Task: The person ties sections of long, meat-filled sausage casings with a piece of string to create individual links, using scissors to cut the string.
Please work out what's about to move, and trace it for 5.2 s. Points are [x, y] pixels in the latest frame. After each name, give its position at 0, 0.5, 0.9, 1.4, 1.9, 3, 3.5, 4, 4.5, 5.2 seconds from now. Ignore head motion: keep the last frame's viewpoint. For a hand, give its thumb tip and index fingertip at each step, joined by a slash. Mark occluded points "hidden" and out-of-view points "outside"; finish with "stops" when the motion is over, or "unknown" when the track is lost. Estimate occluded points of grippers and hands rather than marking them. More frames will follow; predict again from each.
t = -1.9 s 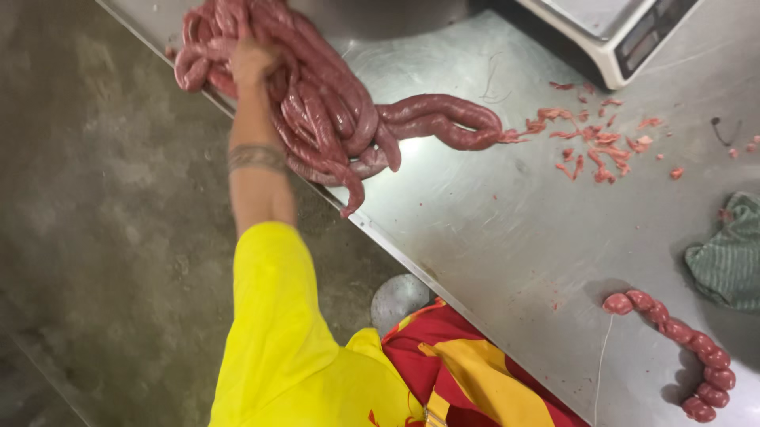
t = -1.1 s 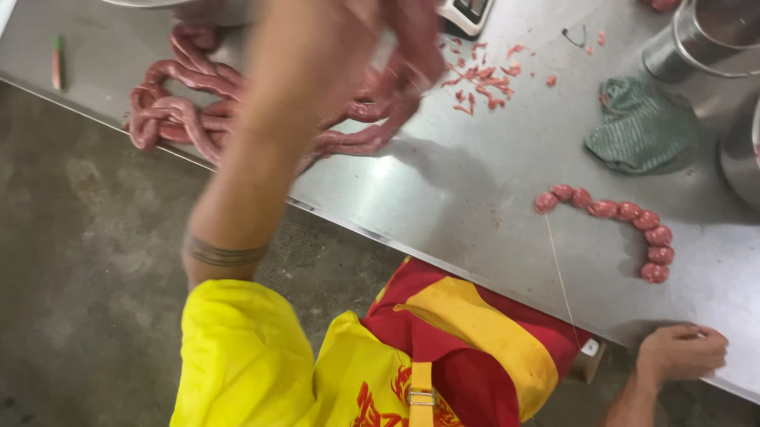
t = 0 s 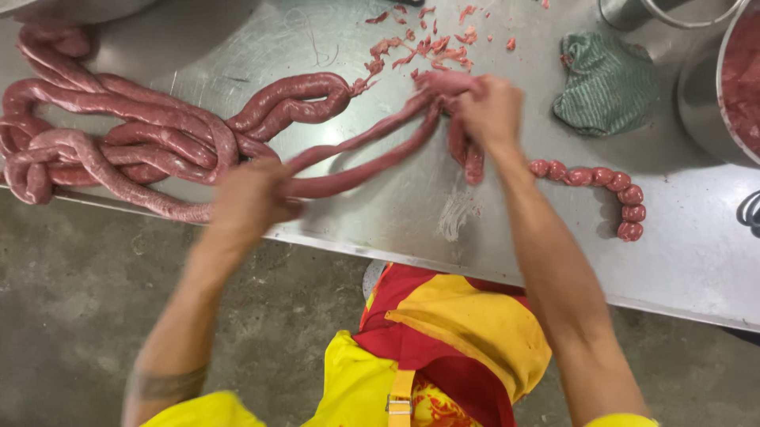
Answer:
long meat-filled sausage casing: [386, 130] [377, 116] [371, 106] [370, 103] [373, 99] [395, 177] [375, 161] [379, 147] [390, 138] [372, 135]
shorter meat-filled sausage casing: [332, 184] [296, 140] [268, 106] [217, 142] [177, 73] stops
right hand: [468, 95]/[468, 95] [535, 148]/[519, 131] [488, 151]/[513, 131] [506, 181]/[510, 167] [482, 162]/[491, 162] [494, 223]/[505, 216] [527, 204]/[514, 202] [532, 153]/[519, 151] [536, 134]/[526, 130] [528, 148]/[527, 143]

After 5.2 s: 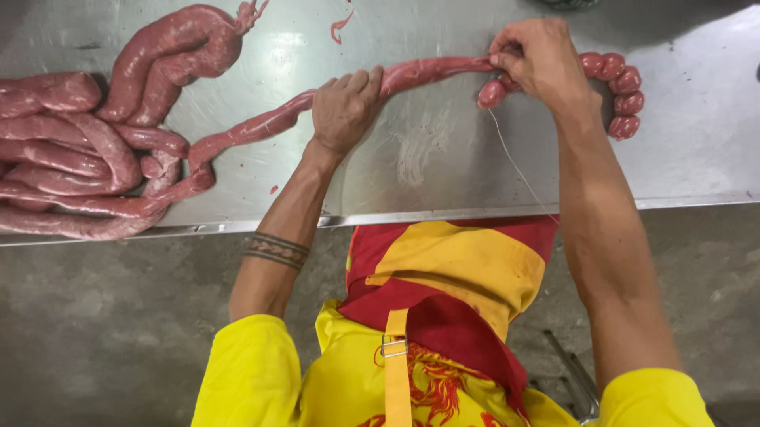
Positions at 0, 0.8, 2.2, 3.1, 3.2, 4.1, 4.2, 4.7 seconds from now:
long meat-filled sausage casing: [297, 107] [325, 92] [357, 76] [295, 75] [303, 77] [323, 61] [322, 73] [328, 68]
thin white string: [517, 168] [517, 168] [517, 168] [517, 168] [493, 182] [491, 187] [479, 186] [502, 160]
left hand: [383, 99]/[377, 72] [410, 81]/[407, 70] [332, 85]/[329, 59] [437, 138]/[429, 144] [458, 164]/[449, 167] [443, 115]/[426, 124] [426, 116]/[420, 130] [439, 119]/[433, 127]
right hand: [495, 63]/[494, 55] [514, 70]/[505, 66] [509, 83]/[506, 82] [506, 217]/[518, 205] [520, 239]/[538, 223] [586, 232]/[580, 227] [588, 221]/[577, 219] [593, 216]/[586, 202]

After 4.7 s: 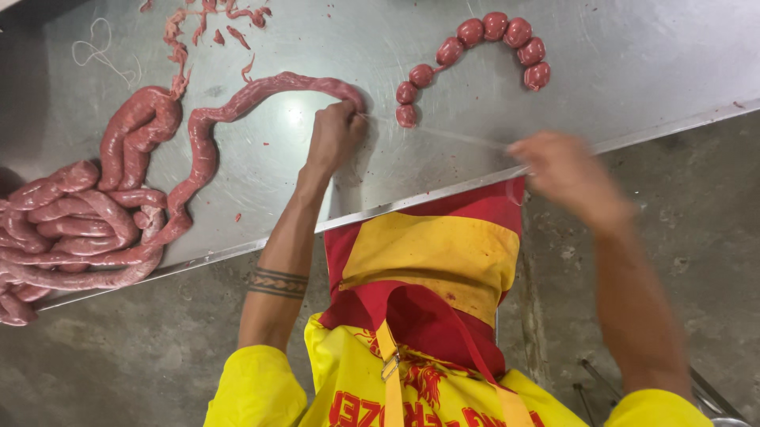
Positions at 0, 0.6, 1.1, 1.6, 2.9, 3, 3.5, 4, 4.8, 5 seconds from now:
long meat-filled sausage casing: [237, 104] [241, 108] [239, 115] [210, 122] [223, 112] [221, 111] [216, 120] [214, 115] [219, 115] [218, 120]
chain of small round sausage links: [471, 32] [470, 42] [457, 50] [420, 105] [417, 101] [416, 106] [417, 117] [417, 130] [403, 128] [403, 136]
thin white string: [451, 134] [472, 171] [457, 200] [355, 198] [375, 197] [359, 199] [410, 175] [391, 187] [436, 195] [436, 198]
left hand: [359, 116]/[359, 124] [373, 126]/[374, 105] [362, 125]/[371, 138] [349, 212]/[356, 194] [319, 165]/[321, 158] [317, 165]/[319, 159] [337, 189]/[341, 191] [316, 215]/[319, 211] [339, 186]/[340, 188] [337, 189]/[340, 191]
right hand: [531, 160]/[522, 148] [574, 243]/[567, 239] [555, 280]/[547, 274] [397, 237]/[394, 229] [414, 206]/[412, 202] [397, 203]/[396, 196] [509, 148]/[503, 140] [481, 190]/[478, 184] [336, 188]/[357, 180] [337, 182]/[354, 174]

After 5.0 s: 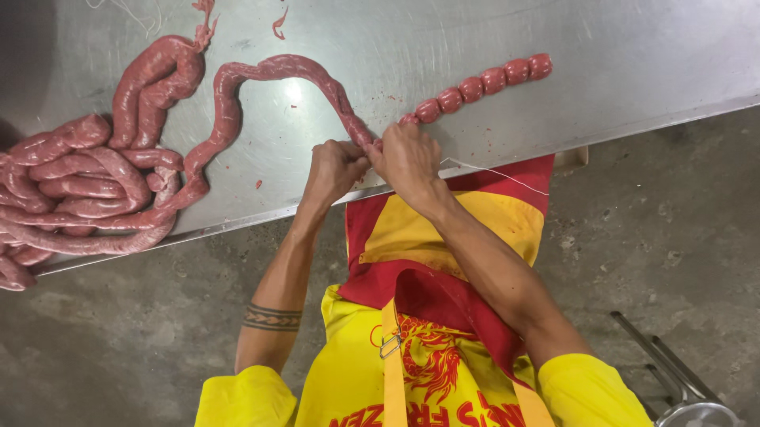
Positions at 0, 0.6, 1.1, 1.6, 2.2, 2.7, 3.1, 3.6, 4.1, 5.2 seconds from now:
long meat-filled sausage casing: [243, 71] [242, 64] [248, 74] [245, 72] [251, 59] [247, 65] [244, 56] [242, 59] [248, 94] [331, 123]
chain of small round sausage links: [450, 100] [452, 99] [454, 109] [450, 112] [462, 100] [455, 104] [456, 95] [448, 107] [449, 96] [590, 8]
thin white string: [481, 170] [400, 172] [451, 172] [399, 196] [421, 192] [423, 176] [410, 187] [567, 208] hidden [497, 99]
left hand: [367, 157]/[369, 160] [359, 142]/[366, 155] [376, 157]/[376, 164] [354, 198]/[341, 162] [386, 171]/[373, 158] [373, 160]/[381, 169] [366, 155]/[369, 163] [281, 120]/[263, 102] [236, 109]/[217, 110] [311, 173]/[291, 148]
right hand: [370, 149]/[388, 141] [407, 164]/[414, 166] [514, 187]/[491, 180] [435, 205]/[416, 193] [461, 201]/[451, 201] [484, 202]/[480, 176] [487, 195]/[471, 186] [616, 224]/[605, 220] [509, 87]/[508, 59] [333, 155]/[321, 113]

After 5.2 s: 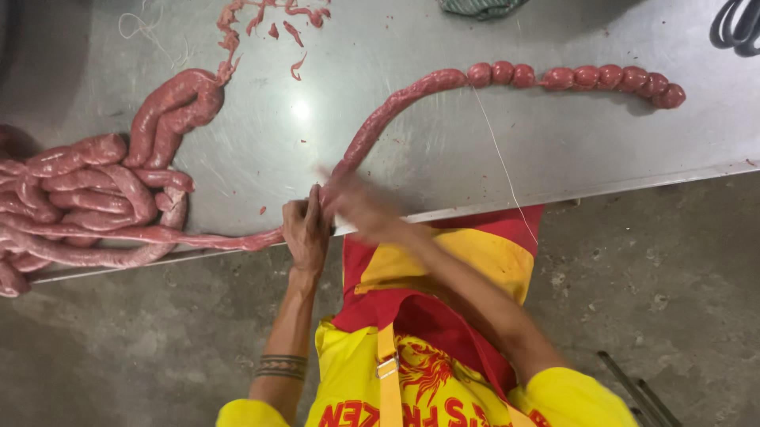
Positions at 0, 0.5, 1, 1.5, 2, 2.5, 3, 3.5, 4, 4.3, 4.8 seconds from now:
long meat-filled sausage casing: [344, 168] [342, 177] [366, 161] [362, 157] [350, 167] [370, 175] [357, 184] [349, 184] [347, 185] [347, 184] [372, 170]
chain of small round sausage links: [570, 78] [570, 78] [570, 78] [570, 78] [570, 78] [601, 100] [595, 92] [576, 96] [569, 99] [568, 88] [556, 95]
thin white string: [499, 154] [499, 154] [506, 156] [567, 227] [506, 113] [528, 205] [491, 122] [542, 232] [539, 216] [526, 200] [495, 187]
left hand: [323, 213]/[307, 190] [323, 213]/[320, 198] [447, 142]/[471, 123] [471, 112]/[492, 101] [461, 103]/[460, 58] [489, 148]/[500, 135] [469, 91]/[465, 77] [463, 100]/[460, 79] [463, 112]/[447, 108] [466, 105]/[456, 93] [380, 177]/[371, 168]
right hand: [345, 198]/[337, 160] [375, 127]/[369, 84] [513, 192]/[529, 190] [711, 390]/[709, 376] [540, 104]/[545, 101] [559, 289]/[567, 259] [508, 114]/[537, 67] [631, 369]/[621, 360] [619, 337]/[608, 329] [591, 324]/[587, 303] [598, 289]/[603, 275]

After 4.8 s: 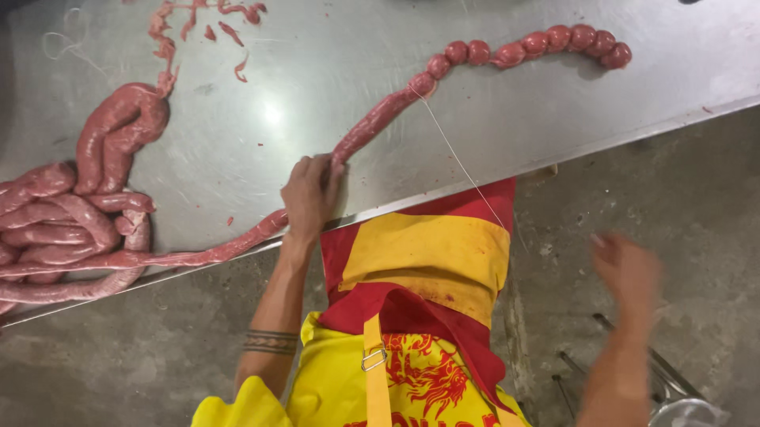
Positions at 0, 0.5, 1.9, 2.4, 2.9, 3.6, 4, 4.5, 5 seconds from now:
long meat-filled sausage casing: [332, 164] [340, 164] [279, 205] [314, 186] [294, 197] [287, 206] [284, 207] [272, 226] [286, 218]
chain of small round sausage links: [511, 55] [511, 55] [510, 60] [516, 57] [492, 61] [484, 66] [488, 64] [486, 89] [476, 74]
thin white string: [461, 164] [461, 164] [484, 206] [546, 118] [444, 184] [513, 124] [462, 165] [481, 230] [549, 127]
left hand: [341, 170]/[330, 161] [342, 178]/[337, 166] [409, 97]/[422, 92] [393, 114]/[392, 65] [383, 106]/[377, 95] [366, 141]/[350, 95] [365, 128]/[350, 98] [383, 154]/[380, 145] [356, 114]/[356, 118]
right hand: [582, 253]/[586, 237] [341, 127]/[335, 83] [573, 329]/[564, 318] [709, 119]/[723, 99] [510, 258]/[502, 244] [673, 109]/[691, 89] [378, 192]/[362, 146] [628, 286]/[625, 269] [569, 61]/[600, 43]

